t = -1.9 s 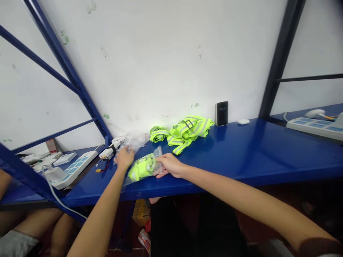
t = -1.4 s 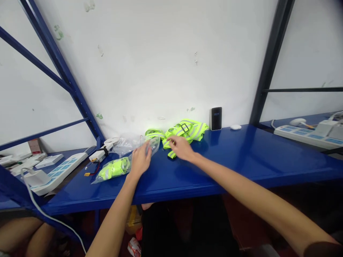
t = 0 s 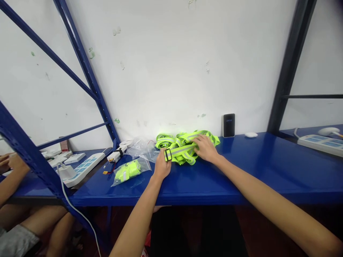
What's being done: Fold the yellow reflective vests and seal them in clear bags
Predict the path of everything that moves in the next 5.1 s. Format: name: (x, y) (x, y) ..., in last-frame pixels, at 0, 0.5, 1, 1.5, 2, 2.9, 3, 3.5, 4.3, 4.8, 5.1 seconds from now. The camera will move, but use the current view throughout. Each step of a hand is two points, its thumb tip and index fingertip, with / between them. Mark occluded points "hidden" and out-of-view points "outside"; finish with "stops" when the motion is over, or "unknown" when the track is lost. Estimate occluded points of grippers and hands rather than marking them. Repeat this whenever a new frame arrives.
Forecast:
yellow reflective strap vest: (185, 148) (196, 146) (192, 153) (184, 122) (176, 141) (177, 160) (177, 161) (175, 151) (173, 155) stops
left hand: (170, 157)/(169, 151) (173, 160)/(175, 151) (166, 156)/(168, 155) (155, 113)/(157, 119) (159, 109)/(162, 119) (174, 202)/(181, 179) (176, 198)/(182, 176) (167, 155)/(173, 157) (177, 160)/(165, 143) (177, 164)/(169, 144) (172, 163)/(175, 147)

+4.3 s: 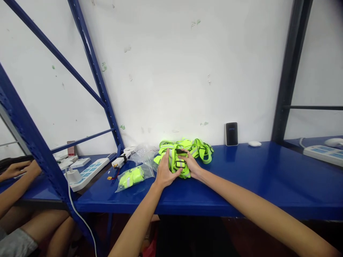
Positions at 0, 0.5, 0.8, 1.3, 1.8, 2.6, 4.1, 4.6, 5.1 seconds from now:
yellow reflective strap vest: (177, 161) (178, 160) (178, 161) (180, 165) (176, 161) (175, 165) (182, 158) stops
left hand: (180, 167)/(169, 149) (180, 171)/(173, 151) (175, 170)/(178, 154) (176, 169)/(180, 157) (169, 165)/(166, 152) (171, 163)/(170, 153) (186, 172)/(174, 150) (180, 165)/(167, 147) (181, 166)/(172, 150)
right hand: (179, 157)/(181, 149) (184, 152)/(180, 152) (181, 154)/(179, 154) (183, 156)/(181, 157) (179, 168)/(181, 161) (176, 174)/(172, 159) unknown

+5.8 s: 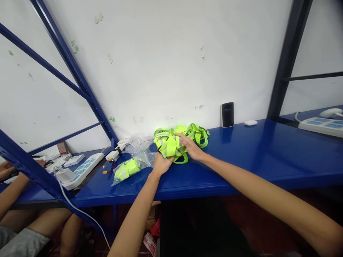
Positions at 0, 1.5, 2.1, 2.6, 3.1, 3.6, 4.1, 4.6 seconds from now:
yellow reflective strap vest: (171, 146) (180, 151) (173, 146) (176, 146) (176, 149) stops
left hand: (173, 155)/(170, 142) (178, 158)/(173, 148) (174, 151)/(160, 137) (178, 156)/(167, 138) (177, 156)/(165, 136) (170, 152)/(163, 143) (172, 151)/(167, 147) (171, 151)/(167, 142)
right hand: (178, 139)/(172, 136) (181, 136)/(182, 144) (176, 150)/(173, 135) (178, 137)/(179, 132) (177, 140)/(174, 142) (175, 151)/(173, 137) (173, 161)/(167, 138) (170, 152)/(170, 142)

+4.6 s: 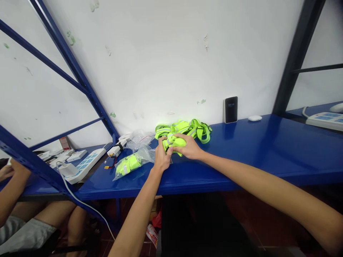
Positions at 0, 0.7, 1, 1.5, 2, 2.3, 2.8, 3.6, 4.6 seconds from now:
yellow reflective strap vest: (175, 144) (181, 141) (181, 145) (181, 146) (183, 143) (183, 143) (181, 146) stops
left hand: (172, 147)/(168, 138) (170, 147)/(168, 149) (164, 144)/(166, 144) (161, 144)/(165, 142) (178, 152)/(173, 138) (176, 154)/(172, 137) (176, 154)/(172, 137) (181, 156)/(174, 137) (183, 156)/(174, 137)
right hand: (171, 148)/(171, 138) (179, 137)/(183, 136) (177, 141)/(179, 141) (176, 145)/(178, 143) (179, 137)/(181, 137) (179, 137)/(180, 137) (177, 139)/(178, 136) (176, 142)/(176, 141) (175, 141)/(178, 141)

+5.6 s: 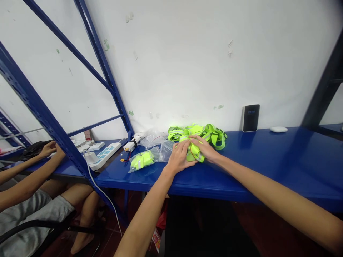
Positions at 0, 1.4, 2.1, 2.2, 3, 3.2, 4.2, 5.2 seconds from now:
yellow reflective strap vest: (193, 151) (194, 153) (188, 152) (188, 152) (182, 152) stops
clear plastic zip bag: (169, 151) (172, 152) (174, 153) (174, 153) (176, 152) (178, 153) (181, 153) (182, 153)
left hand: (196, 161)/(192, 141) (198, 164)/(194, 143) (197, 160)/(194, 142) (197, 159)/(194, 143) (198, 159)/(198, 146) (200, 158)/(201, 147) (184, 135)/(185, 143) (190, 139)/(190, 141)
right hand: (191, 139)/(188, 138) (194, 155)/(187, 149) (189, 154)/(185, 146) (189, 154)/(186, 148) (193, 153)/(186, 146) (190, 152)/(188, 148) (192, 143)/(196, 151) (192, 145)/(190, 145)

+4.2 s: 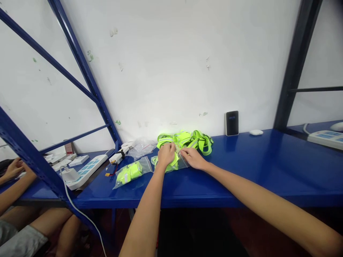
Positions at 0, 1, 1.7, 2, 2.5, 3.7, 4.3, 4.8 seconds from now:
yellow reflective strap vest: (170, 161) (171, 162) (172, 164) (172, 165) (174, 165) (175, 169) (178, 182) (179, 184)
clear plastic zip bag: (171, 161) (172, 162) (172, 164) (172, 165) (174, 165) (175, 169) (178, 183) (179, 185)
left hand: (173, 143)/(174, 151) (179, 147)/(179, 148) (179, 147)/(179, 150) (179, 148)/(180, 150) (179, 148)/(180, 150) (177, 147)/(176, 151) (177, 163)/(174, 164) (178, 163)/(175, 167)
right hand: (180, 151)/(185, 158) (181, 153)/(179, 153) (180, 151)/(179, 153) (180, 151)/(179, 152) (180, 151)/(179, 153) (180, 150)/(180, 152) (176, 163)/(176, 165) (177, 165)/(178, 166)

